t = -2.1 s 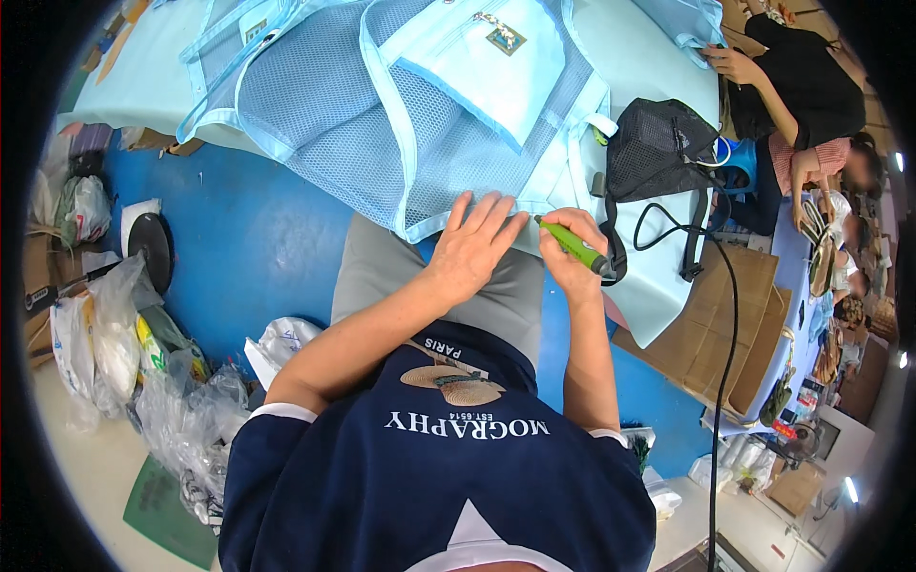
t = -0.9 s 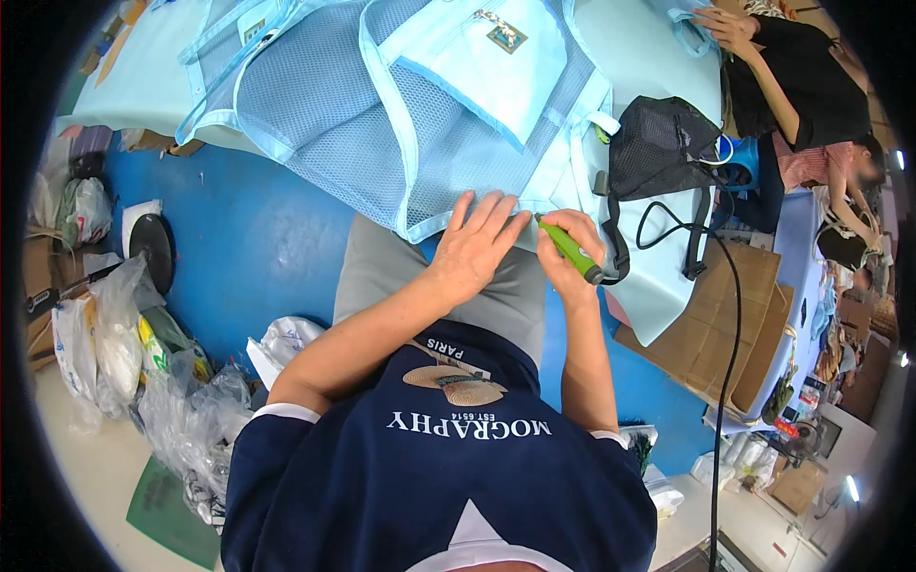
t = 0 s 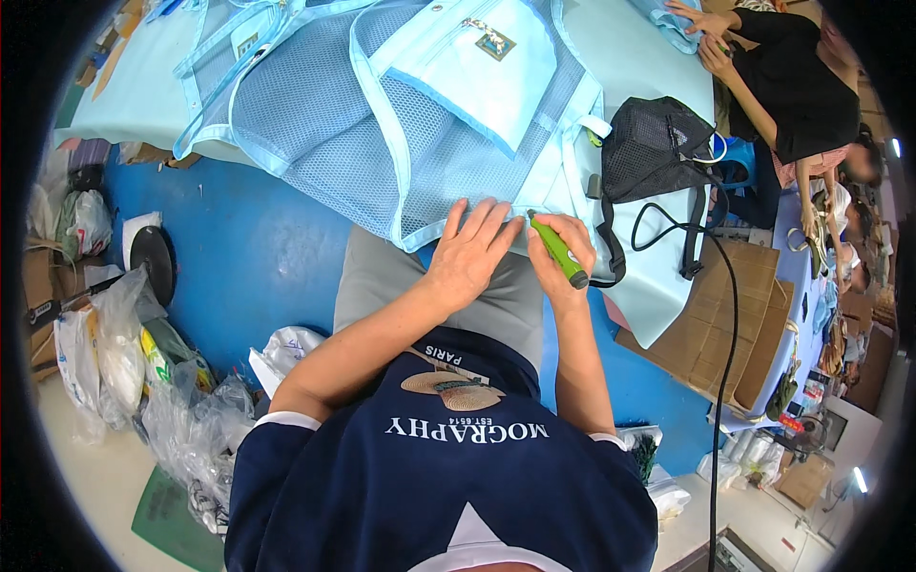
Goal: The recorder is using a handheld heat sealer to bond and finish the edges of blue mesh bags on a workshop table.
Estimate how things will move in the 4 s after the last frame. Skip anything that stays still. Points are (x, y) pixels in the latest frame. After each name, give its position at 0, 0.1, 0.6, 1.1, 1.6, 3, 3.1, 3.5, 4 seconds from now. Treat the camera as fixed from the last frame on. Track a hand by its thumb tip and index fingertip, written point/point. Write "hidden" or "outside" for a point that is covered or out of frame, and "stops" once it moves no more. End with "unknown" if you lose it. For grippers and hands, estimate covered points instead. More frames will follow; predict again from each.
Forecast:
green handheld heat sealer: (558, 252) (558, 248) (554, 246) (592, 204) (609, 216) (573, 205) (568, 209) (564, 216) (580, 235)
blue mesh bag with front pocket: (412, 103) (411, 102) (411, 97) (409, 95) (406, 97) (385, 111) (381, 114) (383, 113) (376, 118)
left hand: (496, 247)/(520, 219) (494, 247)/(518, 219) (495, 247)/(518, 217) (484, 234)/(500, 222) (515, 231)/(528, 203) (511, 231)/(504, 225) (505, 203)/(501, 203) (527, 162)/(512, 146) (525, 130)/(526, 133)
right hand: (536, 230)/(546, 219) (535, 229)/(545, 216) (537, 225)/(546, 215) (571, 182)/(594, 166) (586, 185)/(610, 167) (568, 182)/(590, 166) (566, 183)/(584, 165) (552, 198)/(572, 178) (573, 203)/(595, 197)

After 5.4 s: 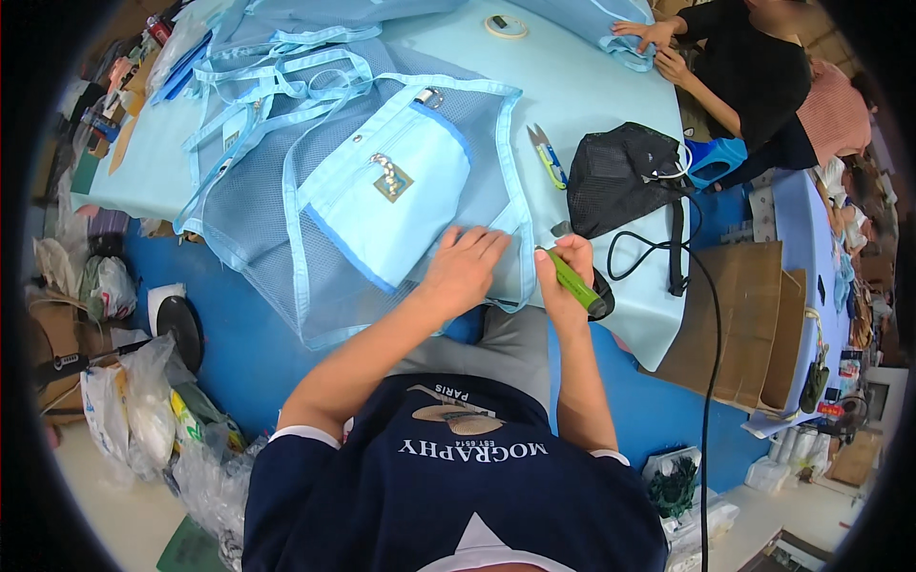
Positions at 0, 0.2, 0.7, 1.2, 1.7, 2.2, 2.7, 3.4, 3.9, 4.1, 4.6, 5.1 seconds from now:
green handheld heat sealer: (574, 282) (564, 281) (538, 277) (544, 277) (541, 277) (543, 274) (543, 276) (541, 281) stops
left hand: (492, 266)/(504, 237) (477, 279)/(501, 251) (487, 244)/(504, 219) (489, 246)/(505, 219) (489, 245)/(505, 219) (488, 245)/(507, 217) (489, 245)/(504, 220) (490, 246)/(505, 220) stops
right hand: (542, 253)/(551, 251) (524, 266)/(542, 260) (517, 261)/(528, 250) stops

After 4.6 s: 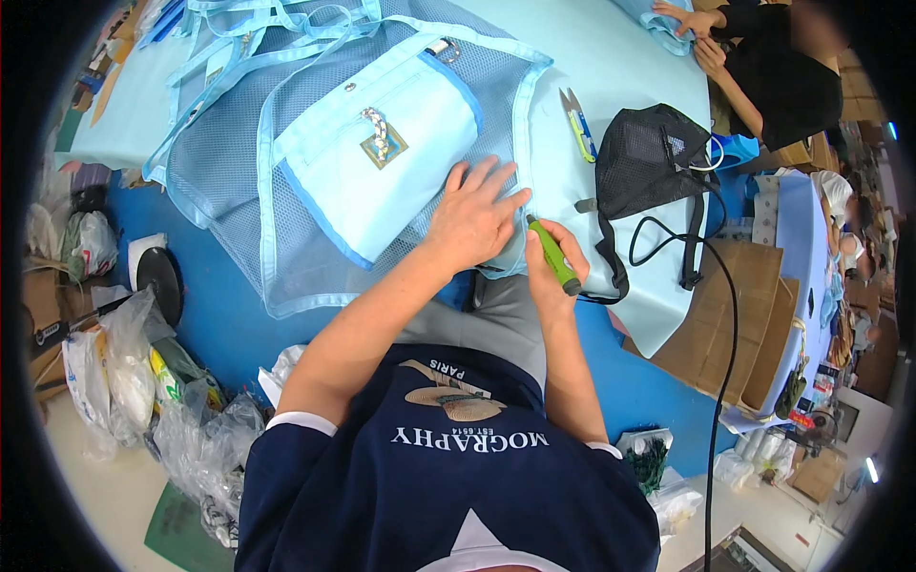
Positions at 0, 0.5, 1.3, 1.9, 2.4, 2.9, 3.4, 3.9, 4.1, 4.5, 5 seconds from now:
green handheld heat sealer: (554, 256) (554, 259) (563, 253) (566, 253) (563, 256) (564, 255) (567, 251) (566, 251) (557, 259) (556, 256) (582, 279)
right hand: (532, 237)/(545, 225) (536, 237)/(548, 225) (542, 235)/(553, 224) (546, 232)/(553, 224) (542, 234)/(552, 225) (543, 233)/(553, 224) (545, 232)/(555, 223) (543, 232)/(553, 222) (537, 236)/(550, 225) (533, 235)/(546, 225) (566, 252)/(587, 234)

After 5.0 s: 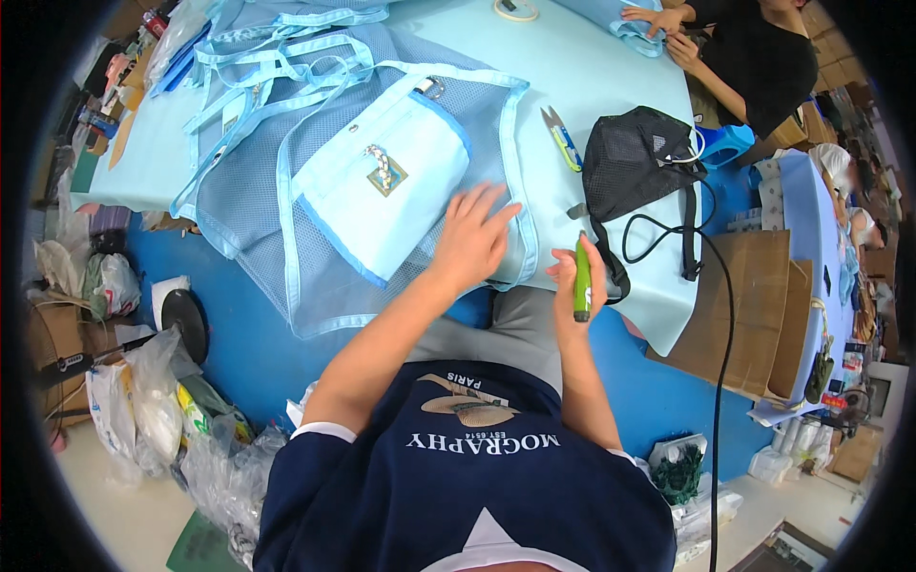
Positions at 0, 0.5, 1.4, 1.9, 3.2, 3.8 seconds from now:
green handheld heat sealer: (582, 280) (580, 287) (581, 258) (581, 277) (490, 278) (431, 302)
left hand: (506, 239)/(520, 218) (506, 313)/(496, 280) (509, 341)/(503, 315) (484, 330)/(489, 325) (339, 192)/(356, 189) (348, 238)/(365, 235)
right hand: (564, 256)/(582, 237) (561, 268)/(574, 244) (563, 241)/(575, 219) (566, 255)/(585, 230) (459, 259)/(479, 221) (391, 289)/(398, 256)

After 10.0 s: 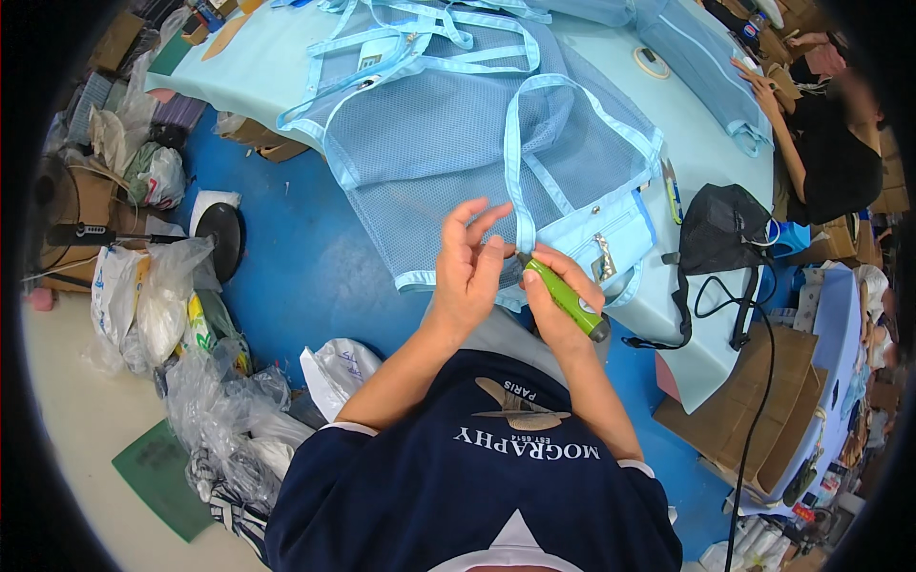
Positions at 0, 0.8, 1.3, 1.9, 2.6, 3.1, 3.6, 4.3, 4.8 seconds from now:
green handheld heat sealer: (567, 297) (570, 294) (566, 289) (568, 290) (568, 289) (569, 283) (669, 284) (652, 253) (659, 216)
blue mesh bag with front pocket: (494, 190) (494, 190) (493, 190) (494, 189) (499, 191) (497, 186) (524, 169) (509, 160) (510, 160)
left hand: (495, 240)/(485, 201) (496, 246)/(486, 203) (497, 248)/(486, 202) (498, 248)/(487, 204) (502, 250)/(490, 207) (497, 245)/(482, 206) (621, 188)/(600, 172) (604, 155)/(616, 171) (601, 154)/(615, 168)
right hand: (529, 273)/(537, 253) (531, 270)/(539, 250) (534, 265)/(541, 246) (535, 266)/(538, 250) (538, 264)/(542, 247) (540, 261)/(545, 244) (662, 256)/(671, 244) (641, 226)/(649, 216) (644, 183)/(644, 175)

